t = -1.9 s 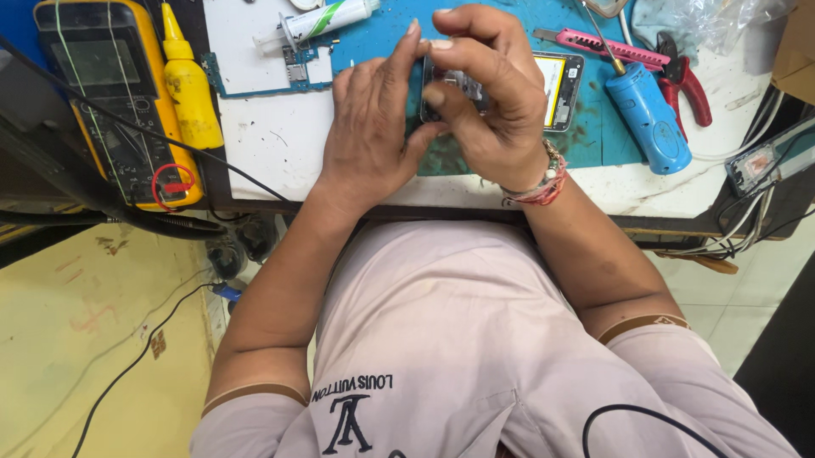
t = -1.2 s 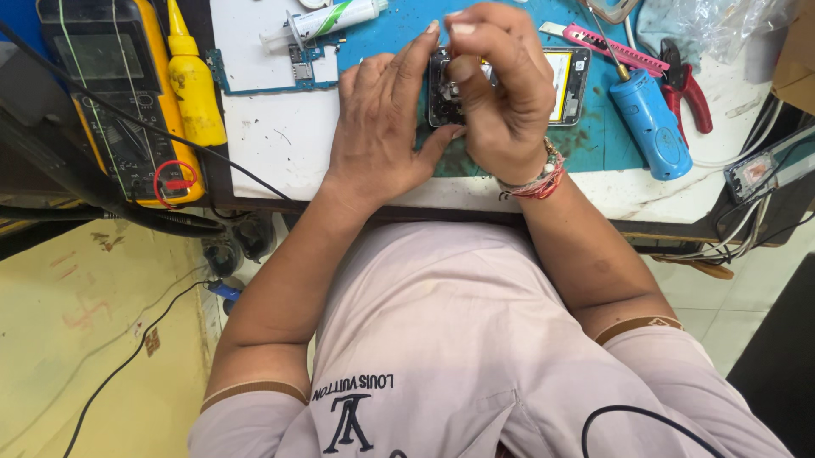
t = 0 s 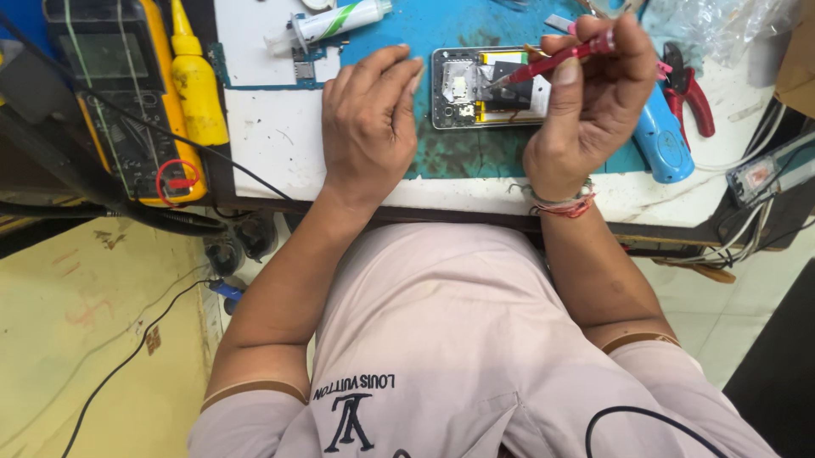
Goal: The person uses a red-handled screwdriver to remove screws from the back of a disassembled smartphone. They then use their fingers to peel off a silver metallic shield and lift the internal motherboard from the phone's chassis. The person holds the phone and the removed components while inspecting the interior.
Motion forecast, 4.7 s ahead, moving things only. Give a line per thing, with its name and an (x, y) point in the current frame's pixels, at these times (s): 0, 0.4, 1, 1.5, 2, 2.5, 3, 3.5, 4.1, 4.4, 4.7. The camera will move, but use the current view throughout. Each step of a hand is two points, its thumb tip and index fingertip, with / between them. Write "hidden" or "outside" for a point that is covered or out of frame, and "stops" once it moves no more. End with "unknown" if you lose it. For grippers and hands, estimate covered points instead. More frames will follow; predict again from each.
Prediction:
red-handled screwdriver: (550, 62) (524, 72) (486, 81) (502, 75) (482, 86) (477, 69) (493, 65) (497, 57) (534, 85) (516, 103) (504, 110)
blue L-shaped circuit board: (304, 71) (304, 71) (298, 68) (290, 62) stops
left hand: (412, 78)/(416, 61) (386, 84)/(403, 41) (401, 93)/(411, 50) (405, 99)/(413, 55) (411, 100)/(414, 55) (412, 101)/(421, 56) (414, 107)/(419, 60) (414, 110)/(419, 60) (428, 101)/(423, 87) (402, 78)/(402, 50) (396, 74)/(393, 30)
right hand: (569, 64)/(619, 29) (532, 77)/(570, 44) (491, 84)/(503, 70) (528, 74)/(538, 54) (467, 90)/(487, 81) (489, 63)/(479, 42) (517, 63)/(517, 25) (496, 66)/(510, 33) (546, 90)/(594, 52) (531, 106)/(567, 75) (514, 118)/(540, 94)

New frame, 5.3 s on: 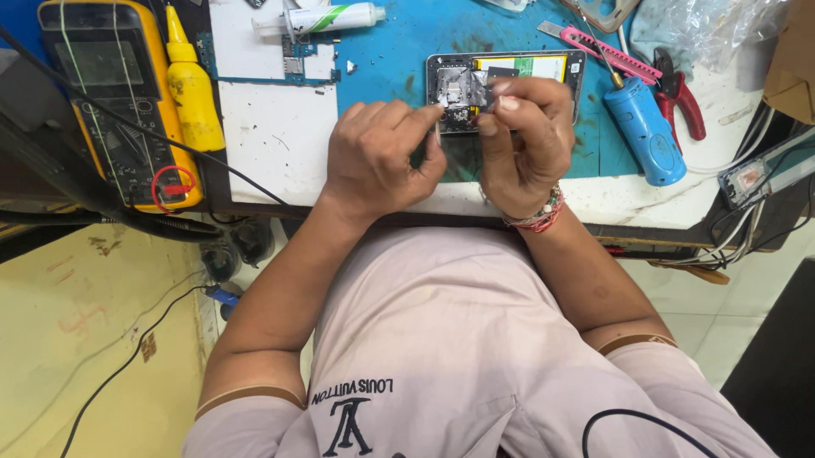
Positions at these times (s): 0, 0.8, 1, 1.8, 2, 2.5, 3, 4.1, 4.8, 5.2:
red-handled screwdriver: (492, 109) (499, 114) (500, 118) (517, 105) (512, 110) (464, 147) hidden hidden (456, 146) (473, 100)
left hand: (434, 138)/(436, 111) (430, 134)/(433, 109) (430, 132)/(433, 109) (456, 144)/(448, 125) (431, 111)/(431, 96) (421, 112)/(423, 87) (407, 144)/(407, 122) (421, 286)/(405, 232) (441, 174)/(421, 107) (452, 133)/(433, 52)
right hand: (495, 116)/(503, 97) (521, 120)/(512, 102) (522, 125)/(516, 107) (540, 109)/(578, 81) (531, 111)/(565, 81) (441, 161)/(462, 169) (436, 159)/(427, 149) (418, 267)/(412, 252) (458, 160)/(465, 140) (488, 103)/(486, 76)

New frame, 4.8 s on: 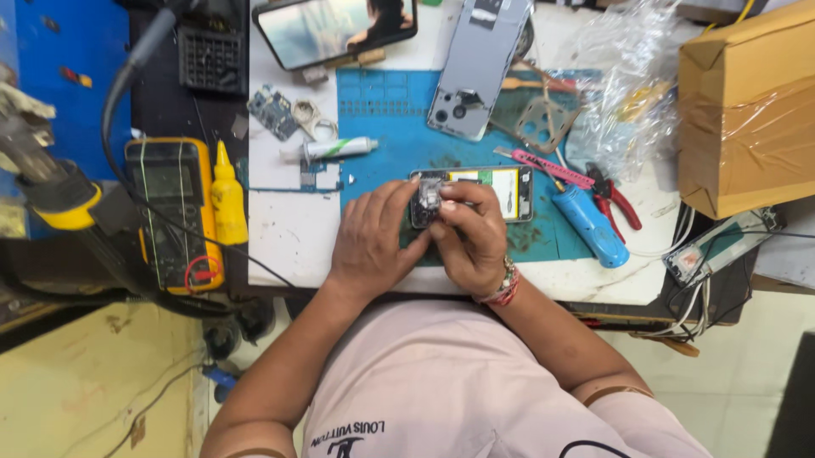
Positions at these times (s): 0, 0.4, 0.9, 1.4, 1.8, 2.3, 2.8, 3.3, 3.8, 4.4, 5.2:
red-handled screwdriver: (441, 211) (453, 177) (450, 174) (451, 166) hidden hidden hidden hidden hidden (456, 152) (413, 165)
opened smartphone: (472, 195) (472, 195) (472, 195) (472, 195) (472, 195) (472, 195) (472, 195) (472, 195) (472, 195) (472, 195) (450, 156)
left hand: (429, 232)/(411, 179) (438, 199)/(420, 139) (438, 196)/(421, 136) (440, 195)/(420, 132) (434, 197)/(416, 129) (428, 198)/(412, 127) (432, 193)/(412, 124) (431, 193)/(412, 125) (440, 193)/(414, 126) (414, 180)/(410, 140) (403, 199)/(387, 114)
right hand: (442, 222)/(447, 208) (466, 178)/(463, 161) (456, 178)/(458, 159) (463, 170)/(479, 148) (423, 189)/(415, 182) (436, 178)/(426, 170) (423, 180)/(421, 165) (429, 175)/(422, 167) (454, 171)/(442, 154) (472, 154)/(497, 132) (416, 170)/(428, 159)

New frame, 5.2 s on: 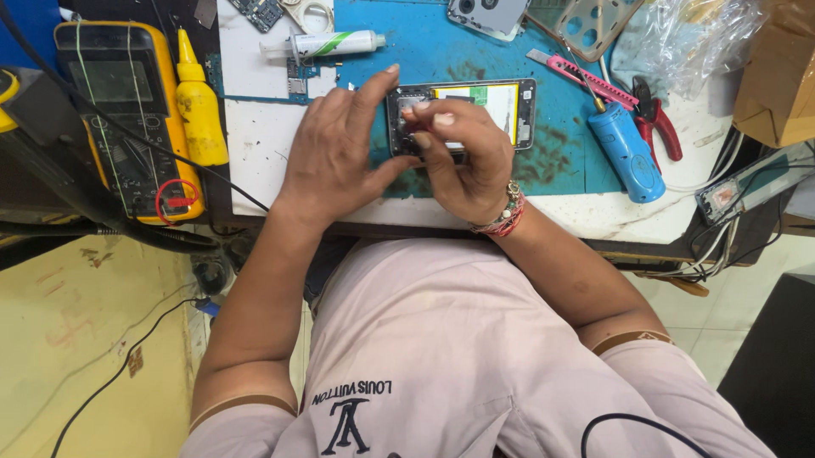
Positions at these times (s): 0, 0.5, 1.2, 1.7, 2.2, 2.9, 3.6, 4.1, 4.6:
red-handled screwdriver: (420, 126) hidden hidden hidden hidden hidden hidden (448, 88) (535, 116)
left hand: (408, 166)/(390, 66) (408, 155)/(389, 63) (401, 155)/(389, 57) (407, 152)/(389, 59) (398, 156)/(387, 57) (408, 148)/(386, 56) (404, 150)/(385, 57) (404, 127)/(394, 115) (422, 162)/(392, 56)
right hand: (423, 132)/(438, 118) (393, 146)/(398, 131) (386, 141)/(391, 115) (396, 124)/(389, 109) (401, 113)/(388, 92) (410, 124)/(387, 113) (408, 115)/(404, 93) (470, 85)/(508, 51) (536, 125)/(553, 93)

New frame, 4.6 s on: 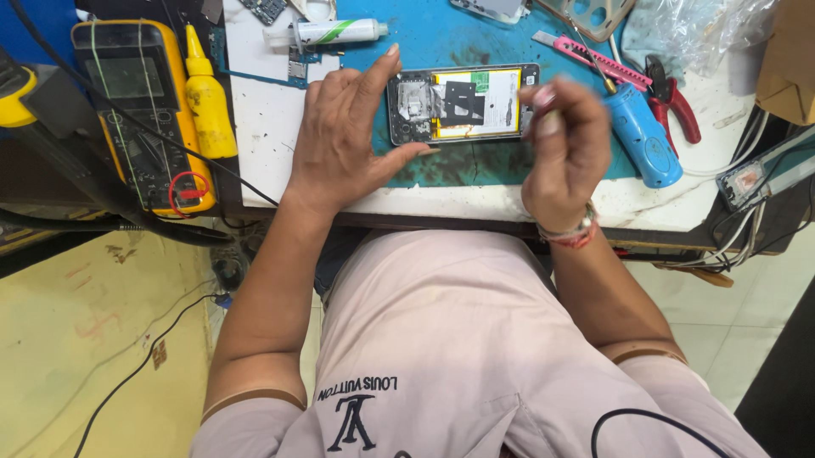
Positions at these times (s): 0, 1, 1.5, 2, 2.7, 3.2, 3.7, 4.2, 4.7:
red-handled screwdriver: (540, 107) (481, 67) (480, 81) (474, 91) (696, 50) (708, 69) (641, 86) (574, 86) (532, 64)
opened smartphone: (463, 104) (462, 92) (462, 106) (456, 113) (590, 48) (592, 55) (527, 68) (464, 115) (423, 57)
left hand: (426, 157)/(393, 49) (438, 177)/(362, 38) (435, 179)/(363, 33) (433, 185)/(363, 35) (515, 249)/(529, 141) (475, 228)/(479, 106) (449, 167)/(440, 64) (468, 115)/(520, 72) (419, 106)/(426, 13)
right hand: (541, 117)/(558, 82) (498, 62)/(475, 57) (503, 89)/(477, 74) (492, 98)/(470, 81) (648, 25)/(643, 28) (651, 39)/(649, 33) (582, 66)/(579, 68) (531, 94)/(525, 71) (538, 68)/(526, 38)

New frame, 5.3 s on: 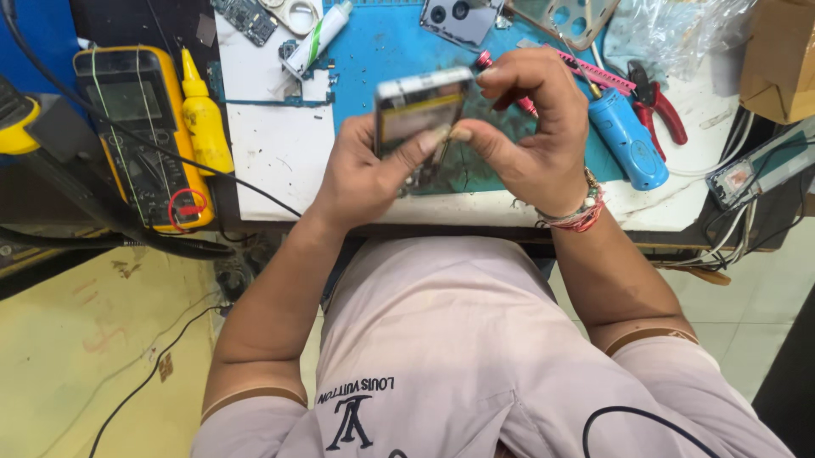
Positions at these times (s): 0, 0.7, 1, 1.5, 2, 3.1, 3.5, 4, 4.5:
opened smartphone: (418, 125) (436, 155) (429, 144) (426, 124) (412, 117) (393, 100) (384, 94) (428, 127) (432, 116)
left hand: (438, 136)/(451, 124) (416, 148)/(449, 106) (414, 145)/(440, 101) (411, 132)/(438, 85) (397, 126)/(431, 81) (404, 110)/(429, 71) (396, 99)/(401, 86) (431, 129)/(436, 115) (408, 152)/(403, 105)
right hand: (460, 127)/(493, 81) (464, 143)/(503, 126) (462, 135)/(496, 121) (470, 120)/(494, 110) (458, 125)/(484, 112) (461, 125)/(484, 126) (455, 111)/(472, 110) (465, 137)/(478, 133) (481, 120)/(489, 122)

